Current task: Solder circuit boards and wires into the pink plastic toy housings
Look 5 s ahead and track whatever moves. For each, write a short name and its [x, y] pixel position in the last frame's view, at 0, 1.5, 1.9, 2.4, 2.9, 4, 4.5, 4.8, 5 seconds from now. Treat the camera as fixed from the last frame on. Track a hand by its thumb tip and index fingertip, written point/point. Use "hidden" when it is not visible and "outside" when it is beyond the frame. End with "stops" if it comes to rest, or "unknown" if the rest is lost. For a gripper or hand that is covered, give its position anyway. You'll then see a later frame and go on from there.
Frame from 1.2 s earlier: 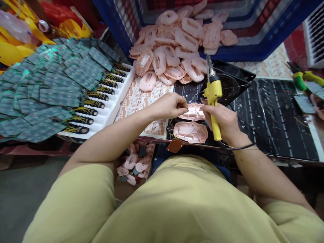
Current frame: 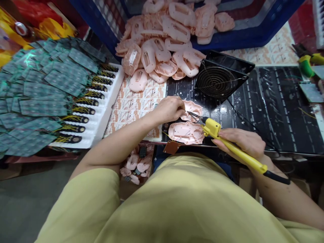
yellow soldering gun: [223, 137] [227, 135] [228, 134] [232, 131] [231, 134] [237, 128] [228, 113] [225, 116] [224, 116]
left hand: [183, 112]/[182, 112] [182, 110]/[183, 111] [181, 110]/[182, 108] [180, 110]/[183, 109] [181, 109]/[182, 110] [182, 109]/[183, 109] [183, 109]/[183, 109] [173, 109]/[172, 102] [166, 112]/[164, 107]
right hand: [214, 141]/[218, 139] [216, 137]/[222, 133] [219, 138]/[224, 137] [221, 132]/[234, 119] [220, 135]/[231, 123] [224, 131]/[238, 118] [213, 126]/[211, 122] [212, 127]/[210, 126] [212, 126]/[210, 126]

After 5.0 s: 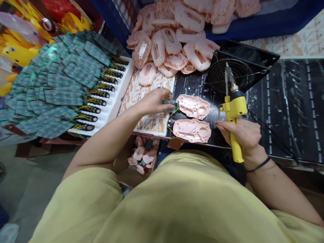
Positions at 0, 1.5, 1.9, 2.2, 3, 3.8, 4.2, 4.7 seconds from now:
yellow soldering gun: [234, 115] hidden hidden hidden [229, 124] [231, 123] [230, 121] [222, 118]
pink plastic housing: [193, 107] [136, 166] [133, 160] hidden hidden hidden hidden hidden
pink plastic housing: [192, 130] [192, 130] [158, 150] [113, 171] hidden hidden hidden hidden
green circuit board with wires: [170, 105] [128, 157] [137, 167] hidden hidden hidden hidden hidden
brown-backed circuit board with wires: [176, 143] hidden hidden [136, 163] hidden hidden hidden hidden
pink plastic housing: hidden hidden hidden hidden hidden [164, 110] [167, 136] [166, 131]
pink plastic housing: hidden hidden hidden hidden hidden [166, 79] [188, 105] [187, 106]
pink plastic housing: [147, 74] [147, 74] [147, 74] [147, 74] [147, 74] [136, 90] [142, 89] [142, 89]
left hand: [172, 107]/[170, 102] [135, 159]/[133, 150] [168, 144]/[166, 142] [140, 154]/[141, 154] [158, 45]/[146, 37] [172, 95]/[164, 75] [178, 115]/[182, 109] [169, 145]/[176, 131]

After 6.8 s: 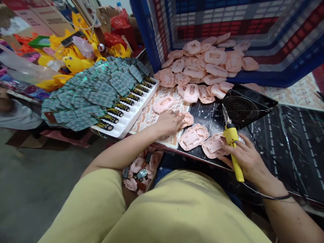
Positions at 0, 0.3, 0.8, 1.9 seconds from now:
yellow soldering gun: [232, 143] [232, 145] [232, 145] [220, 145]
pink plastic housing: [193, 137] [193, 137] [193, 137] [189, 132]
pink plastic housing: [215, 145] [213, 148] [213, 147] [203, 151]
pink plastic housing: [164, 104] [165, 103] [172, 104] [172, 104]
left hand: [184, 123]/[183, 117] [171, 110]/[168, 96] [171, 98]/[168, 93] [189, 144]/[195, 130]
right hand: [221, 155]/[222, 150] [220, 155]/[220, 151] [222, 152]/[220, 149] [212, 157]/[211, 146]

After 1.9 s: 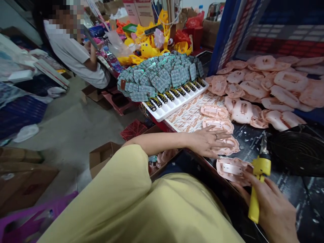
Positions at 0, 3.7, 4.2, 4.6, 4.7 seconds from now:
yellow soldering gun: [260, 177] outside outside outside outside
pink plastic housing: [225, 144] [235, 140] stops
left hand: [219, 157]/[231, 146] [234, 163]/[229, 163] [235, 163]/[228, 162] [233, 162]/[232, 162] [233, 165]/[230, 164]
right hand: [240, 183]/[247, 171] outside outside outside outside

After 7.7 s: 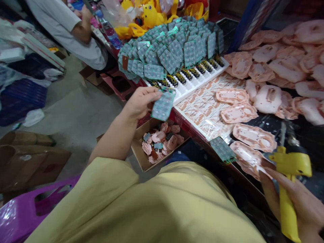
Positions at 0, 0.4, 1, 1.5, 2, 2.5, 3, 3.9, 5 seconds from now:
yellow soldering gun: [290, 179] [299, 170] [305, 177] [296, 135] outside outside [319, 197] outside outside
pink plastic housing: [254, 137] [254, 137] [254, 137] [262, 135] [260, 138] stops
pink plastic housing: [249, 159] [262, 162] stops
green circuit board with wires: [164, 105] [256, 150] [276, 163] [227, 133] [233, 135] stops
left hand: [166, 94]/[156, 101] [251, 149]/[237, 133] [302, 146]/[277, 144] [252, 131]/[250, 131] [252, 134]/[251, 135] [252, 133]/[248, 134] [253, 132]/[249, 132] stops
right hand: [258, 170]/[266, 158] [261, 161]/[272, 167] [264, 168]/[278, 174] [273, 144]/[274, 137] [306, 179]/outside [305, 200]/outside [292, 191]/[313, 197] [312, 189]/outside [320, 197]/outside

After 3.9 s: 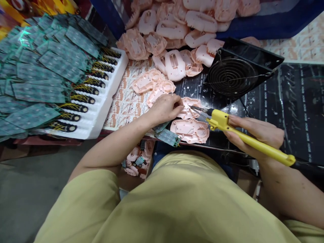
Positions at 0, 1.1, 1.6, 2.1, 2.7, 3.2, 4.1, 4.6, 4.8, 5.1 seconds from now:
yellow soldering gun: [233, 130] [240, 124] hidden hidden [168, 74] [186, 84] [224, 116] [232, 113] [226, 114] [227, 112]
pink plastic housing: [161, 92] [161, 92] [161, 92] [161, 92] [162, 98] [174, 99] [186, 95] stops
green circuit board with wires: hidden hidden hidden [28, 107] [40, 102] [92, 95] [150, 87] stops
left hand: [180, 107]/[181, 108] [181, 105]/[182, 106] [175, 106]/[179, 106] [53, 101]/[50, 105] outside [159, 96]/[163, 96] [177, 96]/[177, 98] [178, 97]/[176, 98] [177, 97]/[176, 98] [177, 95]/[180, 91]
right hand: [224, 129]/[231, 117] [233, 129]/[243, 125] unknown

